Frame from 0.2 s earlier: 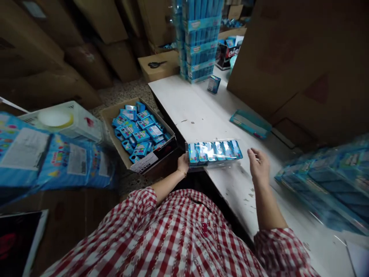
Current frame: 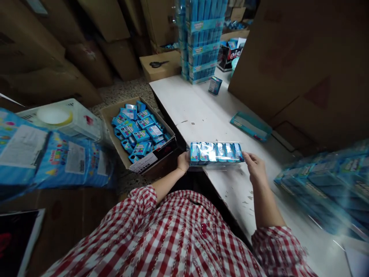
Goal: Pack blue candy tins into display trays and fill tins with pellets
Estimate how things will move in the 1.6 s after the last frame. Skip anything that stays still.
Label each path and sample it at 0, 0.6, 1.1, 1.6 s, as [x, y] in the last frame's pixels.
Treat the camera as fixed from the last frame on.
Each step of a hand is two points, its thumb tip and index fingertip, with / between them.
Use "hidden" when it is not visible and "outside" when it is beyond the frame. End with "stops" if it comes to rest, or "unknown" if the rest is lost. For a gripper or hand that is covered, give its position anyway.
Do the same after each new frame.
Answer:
plastic-wrapped tray of blue tins: [216, 154] [215, 155] outside outside
left hand: [192, 154]/[190, 158] [197, 149]/[192, 152] outside unknown
right hand: [243, 152]/[242, 153] [248, 151]/[249, 155] unknown

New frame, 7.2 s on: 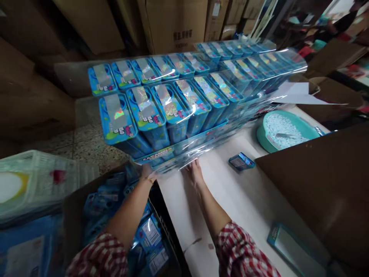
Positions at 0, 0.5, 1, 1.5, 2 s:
plastic-wrapped tray of blue tins: [170, 119] [169, 114] [169, 108] [164, 109] [164, 109]
stack of wrapped blue tin trays: [176, 160] [175, 154] [173, 148] [178, 152] [178, 152]
single blue candy tin: [241, 162] [241, 162] [241, 162] [241, 163] [285, 51]

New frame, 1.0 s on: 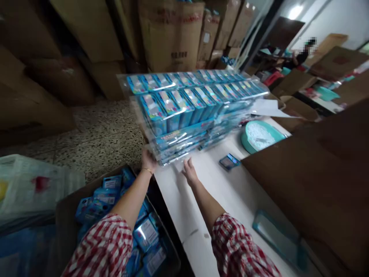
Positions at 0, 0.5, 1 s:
single blue candy tin: [229, 162] [229, 161] [246, 87]
left hand: [143, 151]/[150, 151] [199, 228]/[197, 211] [202, 230]/[198, 210]
right hand: [183, 162]/[187, 158] [232, 165]/[236, 157] [259, 100]/[264, 75]

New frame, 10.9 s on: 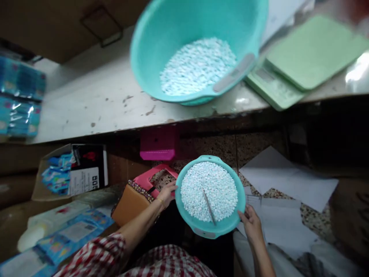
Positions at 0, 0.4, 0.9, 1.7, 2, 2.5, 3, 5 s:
teal pellet basin with metal scoop: [210, 195] [156, 160] [147, 144] [142, 147] stops
left hand: [179, 187]/[182, 181] [132, 165]/[135, 159] [125, 154]/[127, 152] [110, 214]/[117, 206] [103, 203]/[108, 197] [108, 136]/[108, 126] [119, 126]/[120, 113] [125, 116]/[122, 101]
right hand: [237, 209]/[239, 203] [182, 155]/[186, 150] [173, 136]/[178, 137] [140, 126]/[135, 119] [141, 126]/[136, 120] [128, 132]/[127, 119] [175, 90]/[180, 99] unknown

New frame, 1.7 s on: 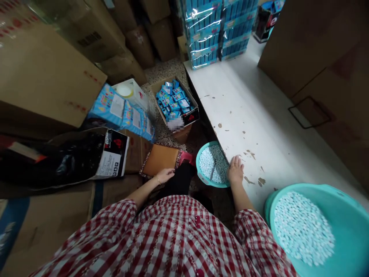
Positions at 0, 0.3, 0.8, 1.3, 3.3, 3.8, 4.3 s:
left hand: [175, 176]/[177, 172] [181, 170]/[182, 167] [219, 151]/[224, 144] [224, 147]/[234, 144] [234, 150]/[245, 146] [230, 150]/[240, 146] [195, 144]/[198, 144]
right hand: [231, 168]/[234, 158] [232, 168]/[233, 158] [225, 163]/[234, 156] [279, 230]/[270, 222] unknown

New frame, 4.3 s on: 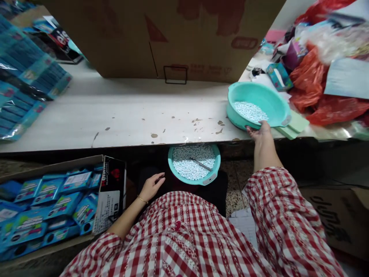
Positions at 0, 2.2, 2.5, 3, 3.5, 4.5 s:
teal plastic basin: [258, 107] [245, 169] [246, 188] [215, 168] [206, 149] [246, 182]
left hand: [164, 178]/[166, 174] [207, 179]/[205, 166] [201, 186]/[205, 179] [191, 172]/[196, 175] [186, 165]/[191, 168] [201, 175]/[203, 171]
right hand: [260, 118]/[257, 118] [220, 212]/[230, 200] [286, 240]/[300, 210] [217, 171]/[228, 152] [196, 144]/[206, 129] [276, 215]/[280, 200]

